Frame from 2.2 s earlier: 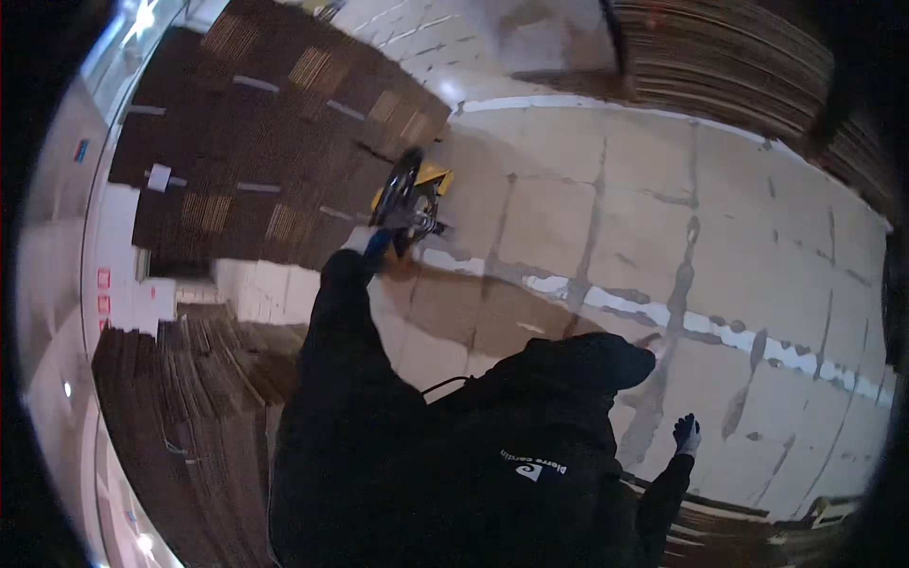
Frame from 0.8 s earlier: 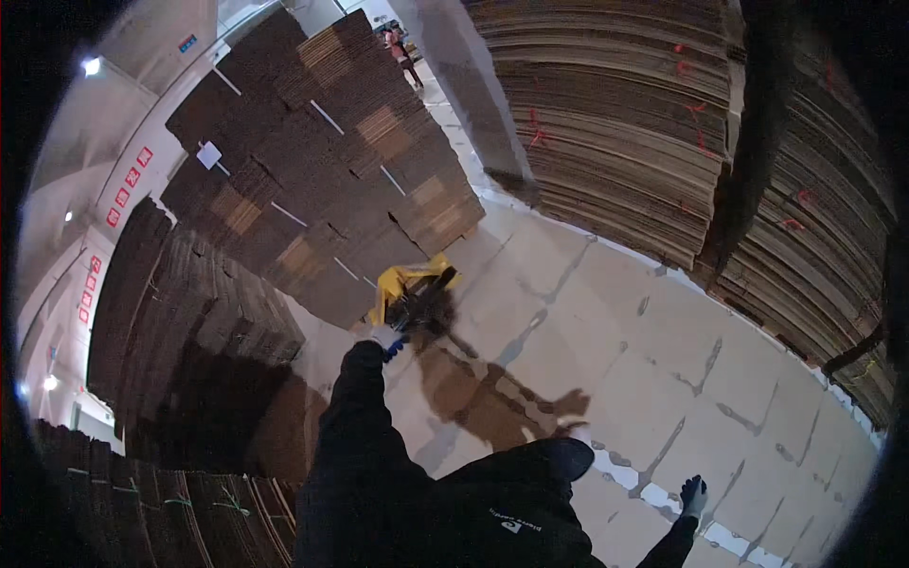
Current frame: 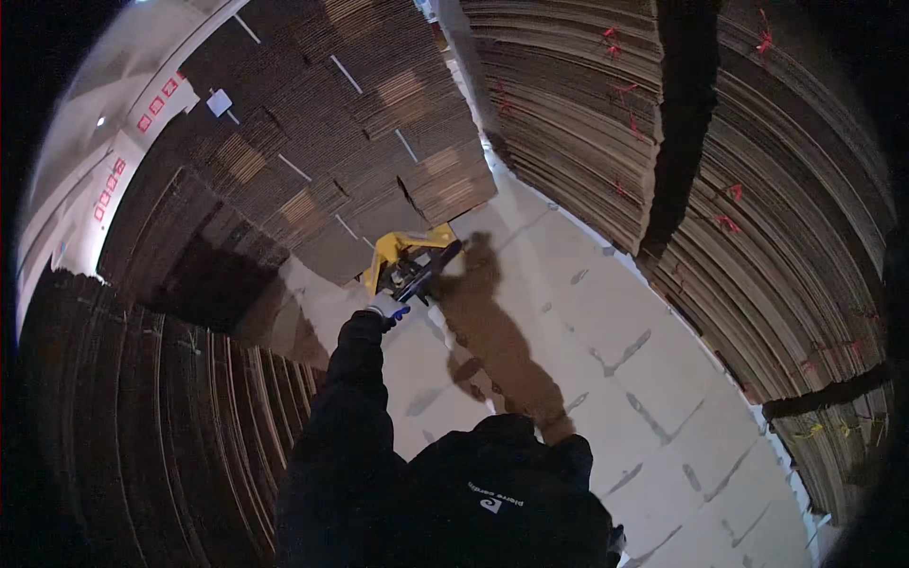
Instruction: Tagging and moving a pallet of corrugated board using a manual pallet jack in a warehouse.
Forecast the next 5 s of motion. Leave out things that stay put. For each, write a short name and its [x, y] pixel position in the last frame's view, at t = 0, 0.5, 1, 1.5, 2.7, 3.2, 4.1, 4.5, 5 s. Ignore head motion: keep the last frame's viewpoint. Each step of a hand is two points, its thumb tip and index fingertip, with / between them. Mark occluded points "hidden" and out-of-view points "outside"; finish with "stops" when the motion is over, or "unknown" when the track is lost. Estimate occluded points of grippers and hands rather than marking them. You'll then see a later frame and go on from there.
yellow manual pallet jack: [409, 258] [436, 340] [455, 453] [564, 560] outside hidden hidden hidden hidden
tagged pallet load of bundled corrugated board: [334, 135] [354, 209] [339, 310] [501, 528] hidden hidden hidden hidden hidden
left hand: [407, 309]/[398, 313] [497, 368]/[485, 354] [551, 481]/[536, 470] outside/[585, 567] unknown
right hand: [620, 521]/[616, 524] [705, 369]/[703, 374] [585, 463]/[590, 443] [629, 562]/[631, 539] unknown

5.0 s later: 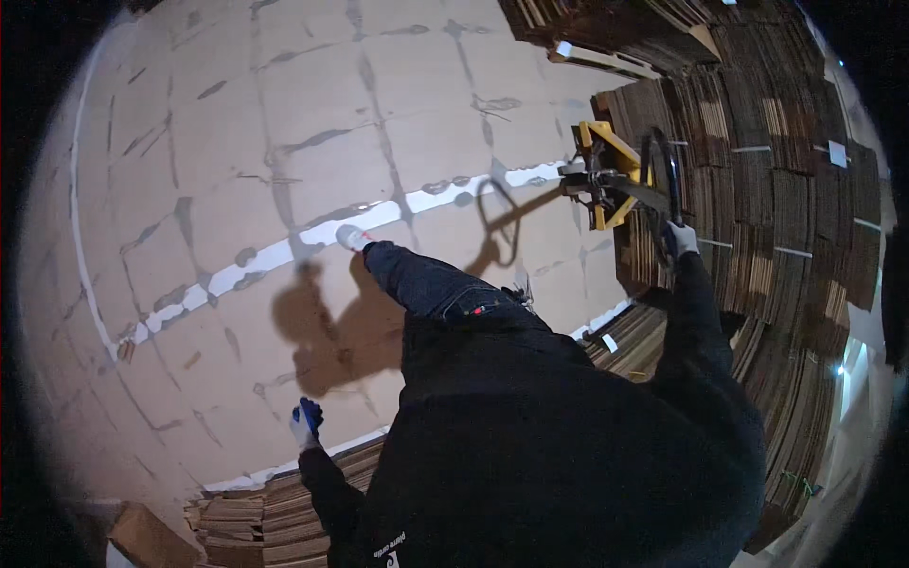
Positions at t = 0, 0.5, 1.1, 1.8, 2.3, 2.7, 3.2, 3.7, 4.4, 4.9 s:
yellow manual pallet jack: [608, 177] [545, 184] [436, 192] [290, 215] [195, 288] [165, 318] [87, 365] [61, 385] hidden hidden
tagged pallet load of bundled corrugated board: [753, 192] [726, 200] [687, 219] [422, 192] [37, 276] hidden hidden hidden hidden hidden
left hand: [301, 397]/[309, 404] [208, 419]/[219, 424] [156, 430]/[164, 433] [109, 408]/[114, 409] [115, 434]/[121, 437] [114, 454]/[119, 455] [94, 458]/[97, 459] [84, 447]/[86, 449] [73, 450]/[75, 451] unknown
right hand: [667, 217]/[668, 225] [633, 222]/[631, 235] [532, 239]/[529, 232] [340, 287]/[351, 296] [179, 337]/[199, 335] [130, 362]/[142, 351] [79, 386]/[89, 396] [56, 396]/[62, 403] unknown

